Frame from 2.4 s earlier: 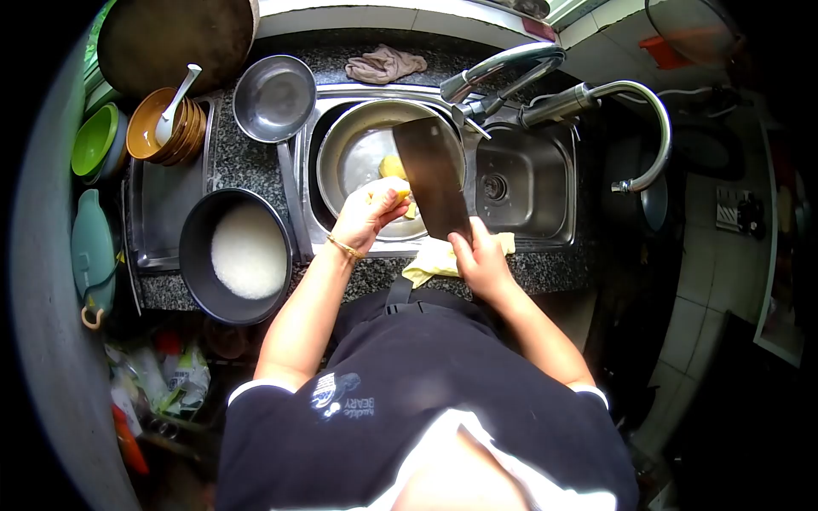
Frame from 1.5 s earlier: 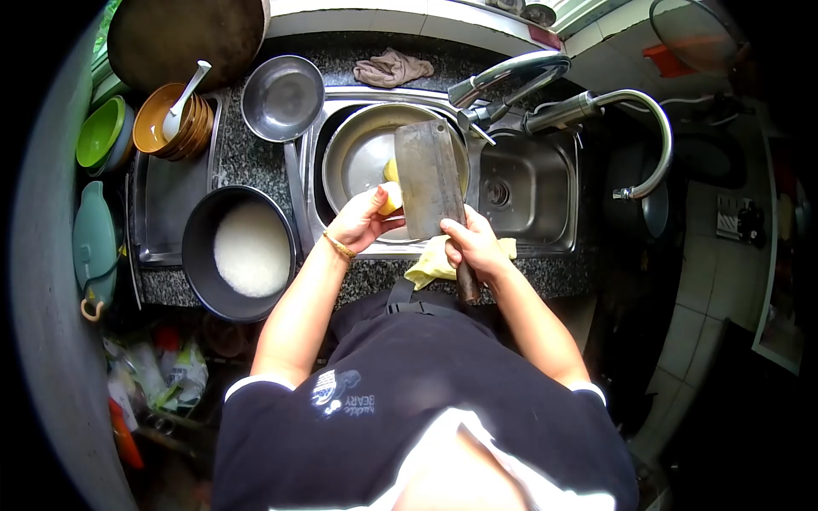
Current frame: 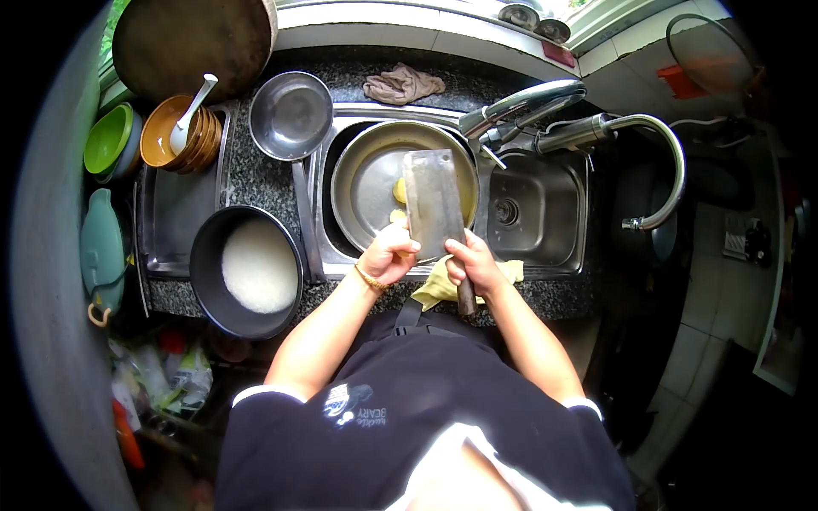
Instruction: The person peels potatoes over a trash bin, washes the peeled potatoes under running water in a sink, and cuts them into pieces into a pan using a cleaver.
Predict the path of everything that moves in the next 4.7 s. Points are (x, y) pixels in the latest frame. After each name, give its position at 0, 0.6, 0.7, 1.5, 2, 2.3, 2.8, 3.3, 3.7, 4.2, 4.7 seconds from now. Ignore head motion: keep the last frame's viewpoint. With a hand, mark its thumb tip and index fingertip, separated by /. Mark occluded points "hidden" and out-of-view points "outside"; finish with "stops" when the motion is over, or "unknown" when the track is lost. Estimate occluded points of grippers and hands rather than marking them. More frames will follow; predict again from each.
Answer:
steel cleaver: (433, 206) (471, 216) (468, 214) (419, 224) (452, 196) (439, 212) (416, 227) (428, 199) (419, 206) (432, 204) (411, 213)
peeled yellow potato: hidden (414, 207) (422, 211) (411, 236) (406, 237) (396, 228) (409, 225) (396, 221) (391, 231) (397, 223) (386, 221)
left hand: (414, 242)/(427, 214) (420, 212)/(419, 201) (425, 200)/(432, 203) (430, 256)/(429, 241) (421, 253)/(416, 219) (408, 237)/(408, 217) (422, 237)/(414, 221) (417, 223)/(411, 208) (401, 235)/(404, 224) (409, 231)/(409, 214) (364, 192)/(395, 217)
right hand: (448, 241)/(445, 235) (482, 258)/(482, 252) (480, 261)/(483, 252) (460, 278)/(457, 265) (461, 244)/(464, 235) (459, 270)/(463, 256) (451, 282)/(451, 268) (442, 260)/(449, 245) (448, 258)/(452, 244) (452, 257)/(451, 243) (447, 270)/(449, 255)

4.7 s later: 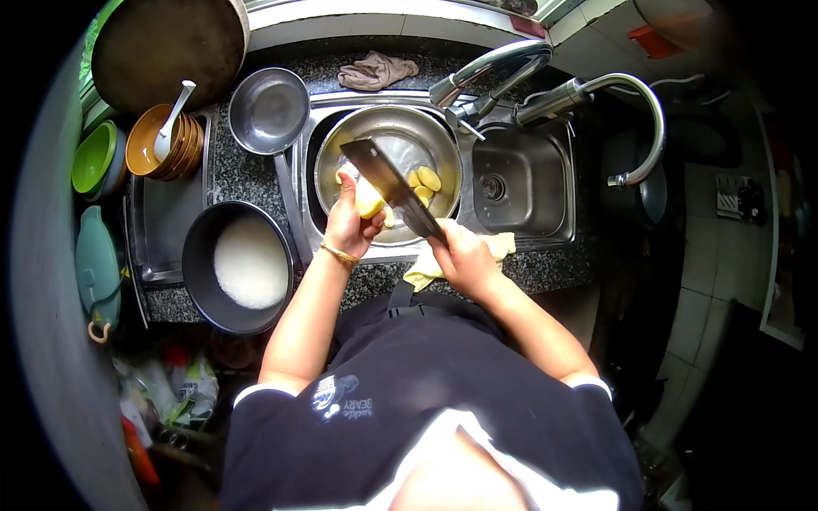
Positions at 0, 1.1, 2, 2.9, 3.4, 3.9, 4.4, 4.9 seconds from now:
steel cleaver: (391, 188) (407, 157) (402, 183) (498, 203) (426, 195) (421, 171) (416, 171) (424, 161)
peeled yellow potato: (368, 198) (379, 201) (388, 229) hidden hidden hidden hidden hidden
peeled yellow potato: hidden hidden hidden hidden (412, 191) (415, 203) (402, 208) (380, 205)
left hand: (343, 172)/(376, 194) (387, 210)/(365, 178) (405, 214)/(410, 203) (429, 196)/(433, 180) (409, 193)/(415, 193) (425, 210)/(424, 202) (402, 213)/(404, 202) (371, 207)/(379, 194)
right hand: (433, 241)/(434, 225) (417, 209)/(421, 202) (425, 232)/(421, 219) (501, 244)/(500, 241) (468, 234)/(466, 223) (457, 228)/(457, 212) (445, 221)/(450, 206) (444, 207)/(449, 194)

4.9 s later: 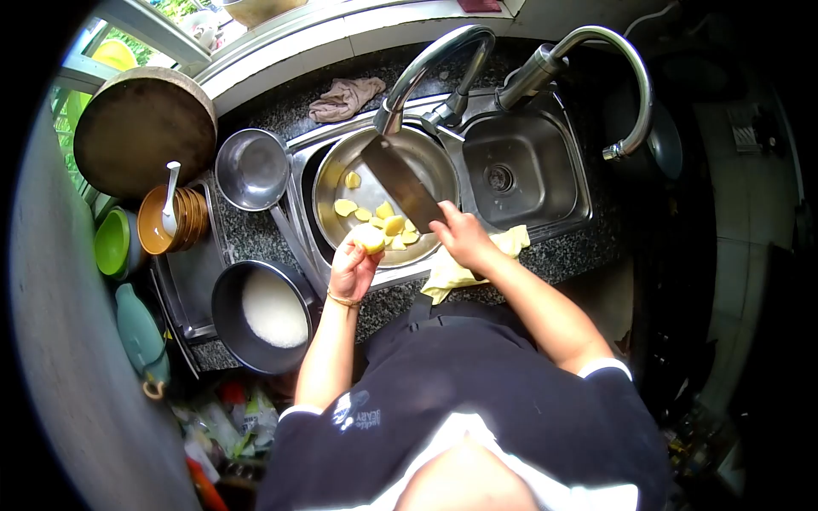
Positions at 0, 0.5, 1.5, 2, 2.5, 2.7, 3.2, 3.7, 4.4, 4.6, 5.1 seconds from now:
steel cleaver: (403, 184) (386, 210) (402, 177) (395, 202) (404, 191) (430, 168) (435, 163) (364, 166) (435, 144) (414, 164) (249, 131)
peeled yellow potato: (369, 239) (369, 220) (368, 235) (379, 227) (389, 248) (366, 245) hidden hidden hidden hidden hidden
left hand: (359, 243)/(367, 227) (372, 218)/(376, 207) (364, 223)/(383, 208) (358, 207)/(387, 193) (391, 261)/(404, 221) (356, 222)/(372, 220) (347, 208)/(370, 209) (312, 199)/(340, 190) (368, 201)/(371, 193) (405, 223)/(399, 204) (288, 180)/(290, 167)
right hand: (433, 225)/(437, 210) (430, 260)/(433, 248) (434, 220)/(437, 205) (427, 250)/(428, 238) (433, 224)/(426, 212) (463, 209)/(465, 194) (471, 211)/(469, 195) (391, 193)/(394, 192) (460, 162)/(469, 162) (459, 192)/(461, 182) (373, 288)/(353, 216)

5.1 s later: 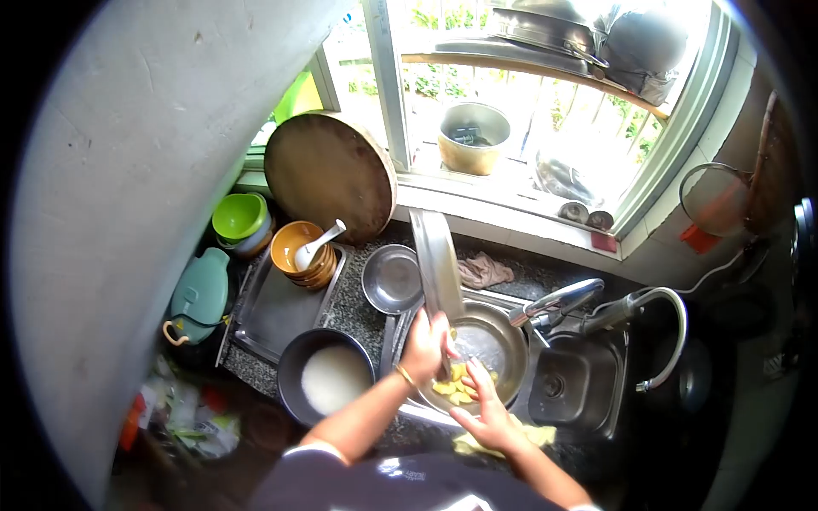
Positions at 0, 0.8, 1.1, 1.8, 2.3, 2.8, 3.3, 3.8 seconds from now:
steel cleaver: (437, 266) (360, 36) (361, 41) (366, 31) (360, 37) (353, 34) stops
left hand: (444, 316)/(444, 307) (397, 68)/(366, 47) (400, 63)/(372, 48) (390, 58)/(388, 48) (385, 68)/(378, 55) (372, 71)/(352, 59) (364, 73)/(345, 58) (359, 66)/(356, 52)
right hand: (454, 412)/(472, 363) (482, 401)/(484, 388) (485, 402)/(486, 390) unknown

